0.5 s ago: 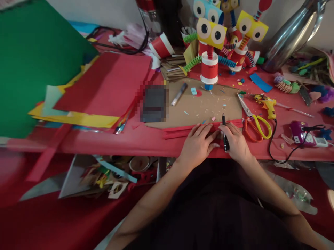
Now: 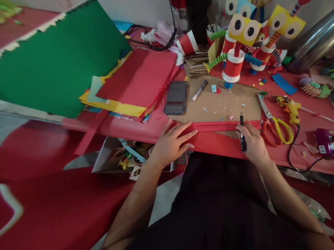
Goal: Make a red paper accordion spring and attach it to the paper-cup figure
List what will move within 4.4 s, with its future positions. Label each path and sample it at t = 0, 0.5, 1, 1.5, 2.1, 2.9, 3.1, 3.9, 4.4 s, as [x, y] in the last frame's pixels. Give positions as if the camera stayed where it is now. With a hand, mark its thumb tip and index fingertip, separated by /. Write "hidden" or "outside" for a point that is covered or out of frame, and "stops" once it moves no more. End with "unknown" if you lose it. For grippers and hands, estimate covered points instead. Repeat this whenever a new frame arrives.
folded red paper strip: [217, 129] [217, 130] [217, 128] [216, 129] [216, 129] [217, 129] [216, 129] [226, 126] [251, 141]
black pen: [243, 133] [215, 127] [197, 125] [203, 124] [228, 124] [290, 131] [277, 132] [261, 109] [261, 109]
left hand: [193, 144]/[197, 131] [192, 144]/[196, 132] [192, 144]/[196, 133] [193, 144]/[196, 131] [192, 143]/[196, 132] [192, 143]/[195, 133] [198, 137]/[201, 131] [216, 132]/[214, 133] [245, 150]/[236, 146]
right hand: [239, 133]/[233, 129] [209, 126]/[204, 125] [192, 126]/[192, 127] [198, 125]/[198, 127] [221, 125]/[220, 126] [272, 125]/[269, 123] [263, 129]/[257, 126] [268, 130]/[267, 124] [251, 144]/[243, 143]

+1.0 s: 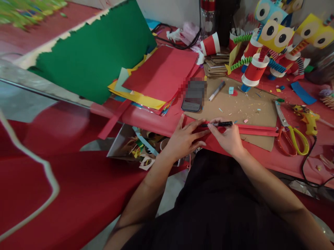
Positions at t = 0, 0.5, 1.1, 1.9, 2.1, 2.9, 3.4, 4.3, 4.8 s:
folded red paper strip: [231, 130] [230, 131] [229, 131] [230, 130] [231, 130] [241, 128] [268, 147] [268, 141] [251, 135]
black pen: [218, 124] [224, 124] [249, 127] [318, 141] [302, 141] [286, 116] stops
left hand: [205, 142]/[209, 132] [206, 142]/[210, 130] [205, 141]/[209, 131] [206, 141]/[209, 132] [213, 136]/[215, 130] [231, 134]/[229, 134] [261, 155]/[251, 150] [232, 144]/[224, 132] [239, 133]/[226, 138]
right hand: [210, 125]/[209, 126] [215, 125]/[215, 127] [237, 127]/[236, 128] [291, 133]/[287, 131] [280, 136]/[274, 132] [287, 138]/[285, 131] [269, 149]/[259, 148] [285, 140]/[280, 141] [282, 143]/[277, 146]

